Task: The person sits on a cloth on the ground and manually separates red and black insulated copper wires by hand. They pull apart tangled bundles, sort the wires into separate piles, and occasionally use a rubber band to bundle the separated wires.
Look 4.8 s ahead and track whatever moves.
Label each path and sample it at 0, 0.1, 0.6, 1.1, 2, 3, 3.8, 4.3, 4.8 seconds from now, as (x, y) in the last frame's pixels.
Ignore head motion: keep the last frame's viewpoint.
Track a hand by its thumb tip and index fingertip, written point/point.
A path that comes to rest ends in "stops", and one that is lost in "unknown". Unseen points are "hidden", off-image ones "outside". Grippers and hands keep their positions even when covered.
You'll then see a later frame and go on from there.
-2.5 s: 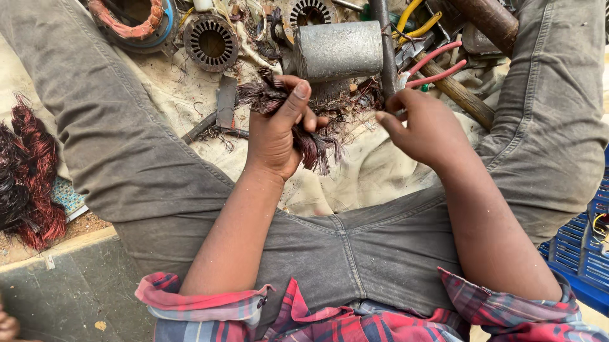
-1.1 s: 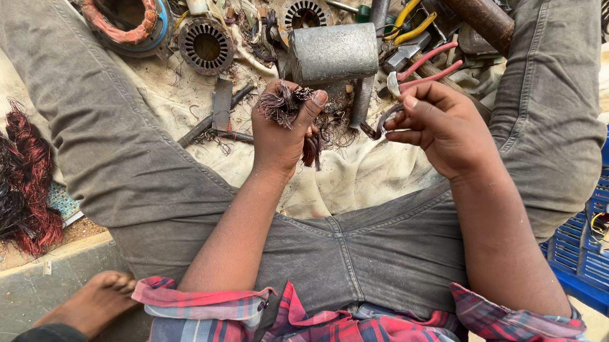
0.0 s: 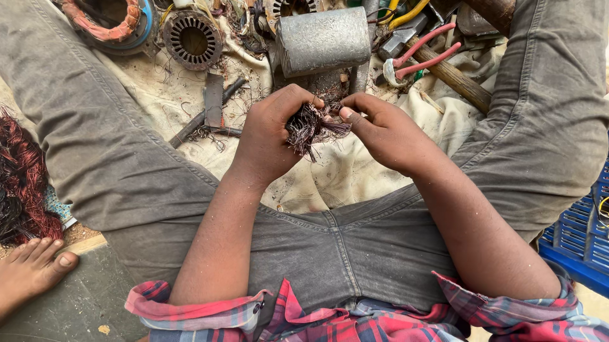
dark copper wire bundle: (308, 128) (308, 128) (284, 110) (263, 120) (285, 115) (280, 123) (308, 122) (327, 123) (337, 136)
short curved dark wire strand: (333, 116) (333, 116) (315, 105) hidden hidden hidden hidden hidden hidden
left hand: (322, 122)/(317, 103) (322, 126)/(318, 105) (313, 97)/(293, 92) (295, 100)/(289, 104) (313, 112)/(293, 84) (315, 100)/(301, 106) (359, 130)/(339, 114) (362, 123)/(352, 111) (367, 136)/(359, 88)
right hand: (343, 114)/(337, 113) (343, 109)/(336, 108) (338, 93)/(315, 106) (320, 128)/(309, 111) (319, 124)/(313, 100) (291, 183)/(313, 88) (304, 168)/(300, 130) (322, 165)/(319, 155) (329, 168)/(336, 172)

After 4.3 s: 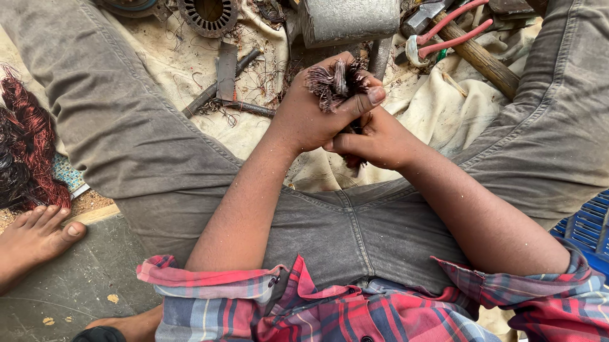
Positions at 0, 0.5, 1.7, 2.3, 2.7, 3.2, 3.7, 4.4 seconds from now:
dark copper wire bundle: (343, 100) (355, 111) (314, 76) (317, 92) (316, 117) (333, 109) (334, 94) (328, 77)
left hand: (382, 100)/(371, 87) (389, 112)/(383, 60) (348, 68)/(329, 34) (350, 74)/(325, 52) (344, 74)/(326, 31) (373, 98)/(359, 53) (377, 83)/(356, 68) (357, 42)/(337, 46)
right hand: (334, 144)/(331, 134) (345, 145)/(351, 150) (323, 116)/(342, 85) (322, 135)/(337, 101) (347, 180)/(316, 171) (335, 158)/(314, 152) (321, 143)/(324, 146) (318, 113)/(319, 113)

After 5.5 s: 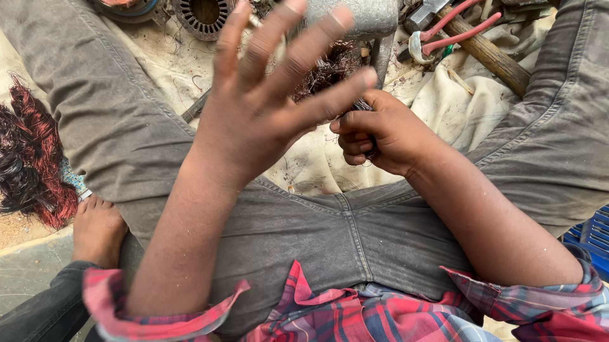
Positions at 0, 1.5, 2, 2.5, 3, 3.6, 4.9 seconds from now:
dark copper wire bundle: (343, 87) (381, 77) (320, 94) (253, 108) (254, 93) (298, 91) (293, 101)
left hand: (319, 121)/(343, 75) (355, 57)/(402, 32) (330, 113)/(316, 57) (223, 51)/(228, 73) (239, 42)/(239, 49) (312, 76)/(301, 66) (263, 68)/(259, 63)
right hand: (340, 125)/(344, 115) (354, 87)/(354, 81) (325, 139)/(328, 133) (325, 129)/(327, 126) (330, 145)/(339, 139) (319, 127)/(330, 122) (317, 118)/(319, 107)

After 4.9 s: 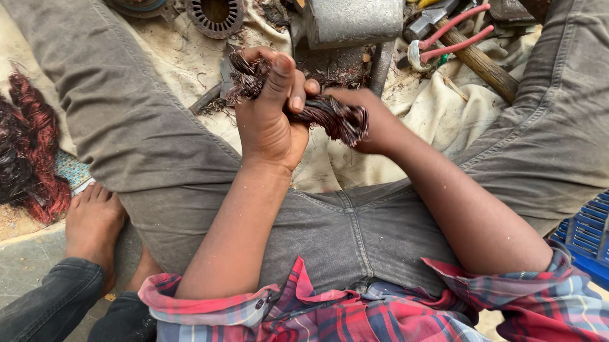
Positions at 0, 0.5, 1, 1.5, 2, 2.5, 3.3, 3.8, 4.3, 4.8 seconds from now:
dark copper wire bundle: (300, 100) (308, 83) (282, 84) (223, 80) (282, 70) (285, 81) (284, 75) (293, 81) (316, 88) (333, 108)
small tuft of copper wire: hidden hidden hidden hidden hidden hidden (358, 97) (375, 90) (363, 96) hidden
left hand: (277, 62)/(271, 59) (340, 64)/(316, 64) (266, 52)/(250, 60) (206, 29)/(198, 33) (266, 55)/(268, 32) (297, 60)/(289, 35) (303, 62)/(289, 51) (307, 71)/(297, 58) (313, 88)/(315, 53) (313, 83)/(341, 74)
right hand: (320, 120)/(322, 109) (331, 117)/(336, 124) (313, 127)/(311, 130) (375, 69)/(371, 54) (352, 98)/(333, 82) (355, 102)/(342, 88) (363, 99)/(361, 89) (376, 87)/(366, 71) (365, 90)/(366, 76) (349, 108)/(344, 109)

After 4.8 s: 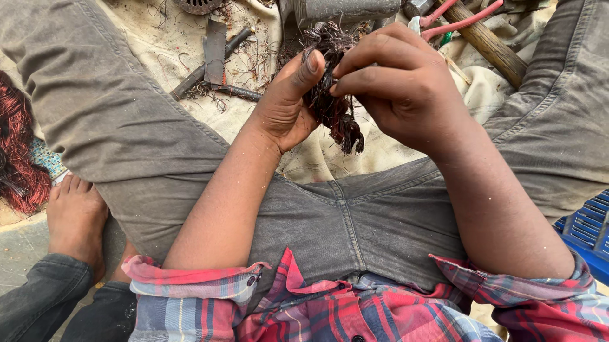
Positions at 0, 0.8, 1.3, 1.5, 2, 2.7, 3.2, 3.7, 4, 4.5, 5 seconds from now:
dark copper wire bundle: (331, 87) (318, 72) (312, 64) (309, 59) (295, 45) (307, 56) (278, 59) (292, 71) (295, 69) (301, 64) (305, 65)
left hand: (308, 60)/(340, 49) (318, 76)/(330, 28) (316, 66)/(314, 16) (324, 62)/(311, 17) (246, 41)/(299, 15) (316, 56)/(301, 11) (284, 28)/(279, 27) (289, 34)/(293, 22) (297, 41)/(305, 29) (319, 49)/(311, 27) (323, 49)/(318, 25)
right hand: (348, 88)/(342, 89) (366, 53)/(368, 24) (370, 50)/(371, 35) (404, 17)/(407, 8) (297, 100)/(316, 37) (324, 88)/(321, 40) (309, 103)/(293, 71) (344, 75)/(343, 69) (345, 98)/(333, 89) (326, 74)/(341, 64) (345, 95)/(370, 9)

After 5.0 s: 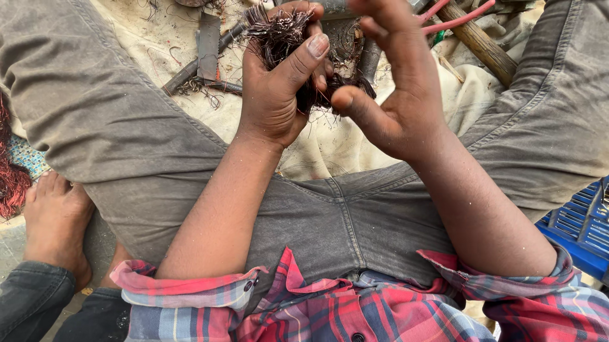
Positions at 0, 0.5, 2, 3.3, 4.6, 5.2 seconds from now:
dark copper wire bundle: (300, 62) (308, 67) (317, 83) (319, 66) (241, 38) (292, 57)
thin wire tangle with ring: hidden hidden hidden hidden (318, 80) (356, 77)
left hand: (318, 45)/(313, 21) (314, 28)/(310, 21) (332, 74)/(325, 53) (370, 88)/(342, 23) (220, 2)/outside (331, 70)/(294, 8)
right hand: (342, 91)/(368, 5) (334, 83)/(334, 75) (357, 76)/(370, 59) (311, 108)/(304, 82) (324, 80)/(330, 72) (379, 65)/(370, 57)

